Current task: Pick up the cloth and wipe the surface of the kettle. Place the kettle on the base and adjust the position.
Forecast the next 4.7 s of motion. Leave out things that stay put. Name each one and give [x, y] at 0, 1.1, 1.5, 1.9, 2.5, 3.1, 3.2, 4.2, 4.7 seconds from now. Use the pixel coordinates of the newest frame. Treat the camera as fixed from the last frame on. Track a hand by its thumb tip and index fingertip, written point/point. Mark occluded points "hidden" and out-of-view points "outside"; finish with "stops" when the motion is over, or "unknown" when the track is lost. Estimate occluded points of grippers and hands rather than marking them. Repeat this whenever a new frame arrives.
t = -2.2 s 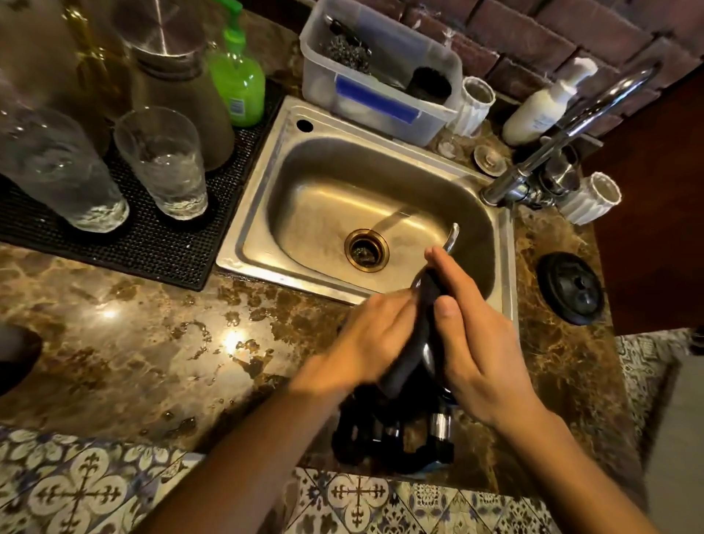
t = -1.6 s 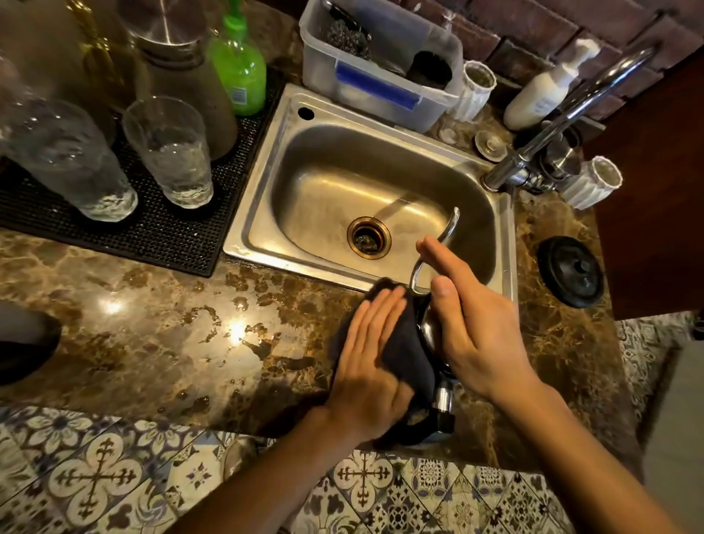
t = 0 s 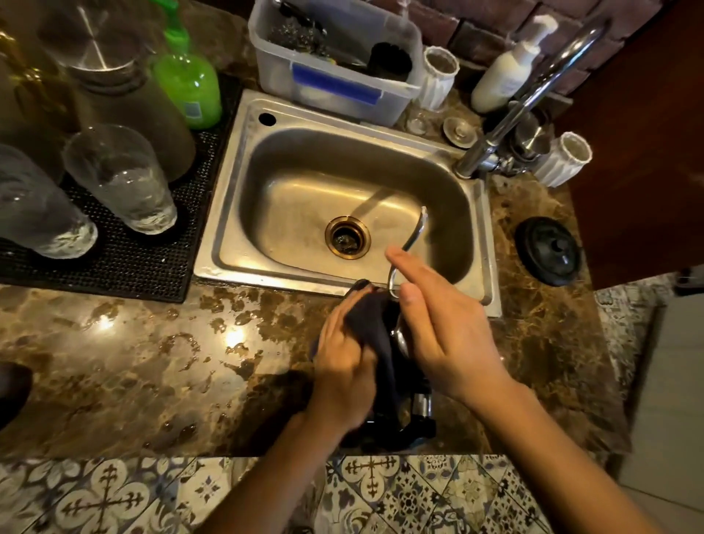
dark grey cloth: [374, 336] [392, 230] [582, 287] outside outside [593, 344] [586, 352] [555, 372] [565, 382]
left hand: [371, 330]/[376, 302] [356, 248]/[388, 223] [525, 267]/[633, 301] outside outside [582, 342]/[584, 335] [573, 362]/[571, 351] [541, 422]/[540, 409] [660, 437]/[648, 410]
right hand: [407, 287]/[395, 248] [534, 219]/[529, 181] outside/[648, 183] outside outside [645, 344]/[646, 342] [638, 365]/[635, 362] [595, 418]/[587, 406] [567, 397]/[561, 385]

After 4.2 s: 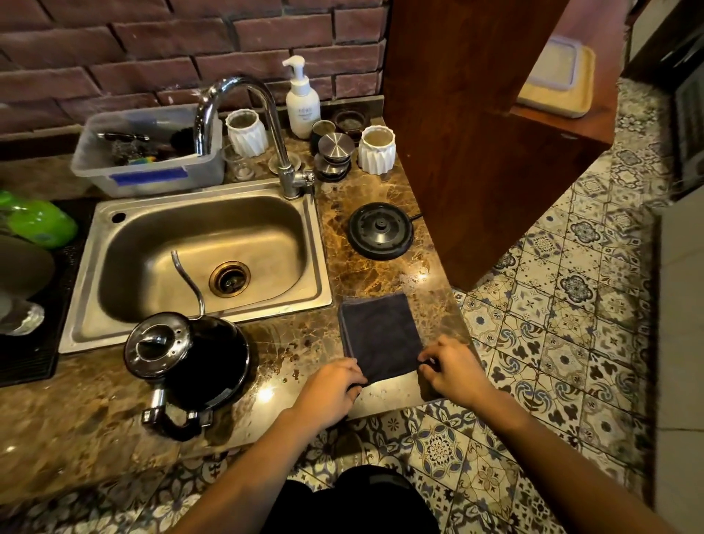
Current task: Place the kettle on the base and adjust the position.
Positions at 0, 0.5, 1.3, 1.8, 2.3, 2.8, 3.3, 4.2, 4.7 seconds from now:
black gooseneck kettle: [187, 361] [187, 361] [169, 364] [189, 359] [182, 364] [178, 353] [187, 339] [353, 274] [395, 236]
left hand: [360, 385]/[368, 373] [292, 368]/[309, 349] [106, 354]/[133, 362] [118, 359]/[149, 360] [114, 367]/[144, 362] [102, 362]/[134, 353] [104, 354]/[134, 343] [290, 298]/[304, 287] [347, 254]/[350, 250]
right hand: [421, 366]/[419, 357] [335, 357]/[336, 348] [160, 383]/[142, 401] [152, 389]/[141, 407] [128, 398]/[121, 423] [113, 397]/[97, 418] [115, 388]/[96, 411] [361, 293]/[342, 317] [419, 234]/[403, 256]

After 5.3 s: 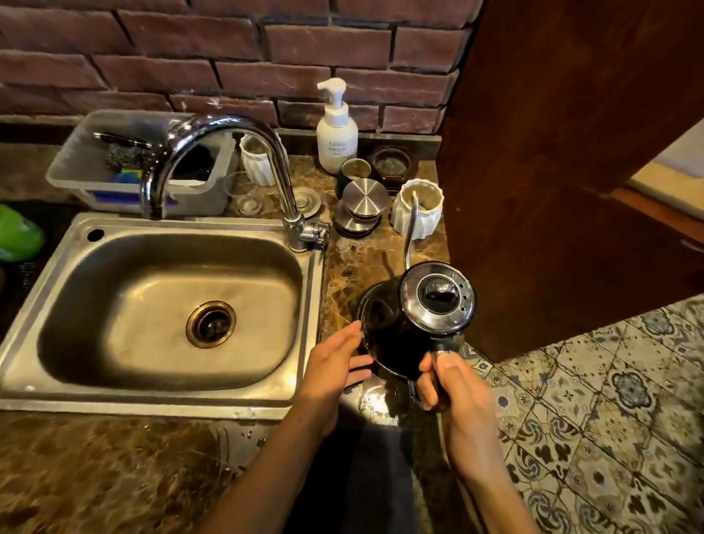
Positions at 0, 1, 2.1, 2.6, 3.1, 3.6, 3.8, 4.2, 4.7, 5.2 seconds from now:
black gooseneck kettle: [416, 318] [411, 302] [412, 296] [410, 313] [414, 324] [410, 321] [412, 305] [407, 301] [409, 306] [417, 308]
left hand: [355, 334]/[361, 321] [360, 320]/[363, 306] [363, 323]/[362, 307] [360, 342]/[358, 326] [350, 348]/[355, 335] [353, 341]/[359, 329] [357, 326]/[361, 315] [357, 325]/[359, 314] [366, 342]/[362, 324] [369, 340]/[368, 319]
right hand: [441, 355]/[418, 373] [437, 320]/[408, 335] [430, 313]/[402, 332] [424, 346]/[403, 369] [434, 366]/[410, 399] [430, 353]/[406, 377] [431, 330]/[406, 350] [426, 322]/[401, 344] [432, 328]/[407, 349] [440, 327]/[418, 361]

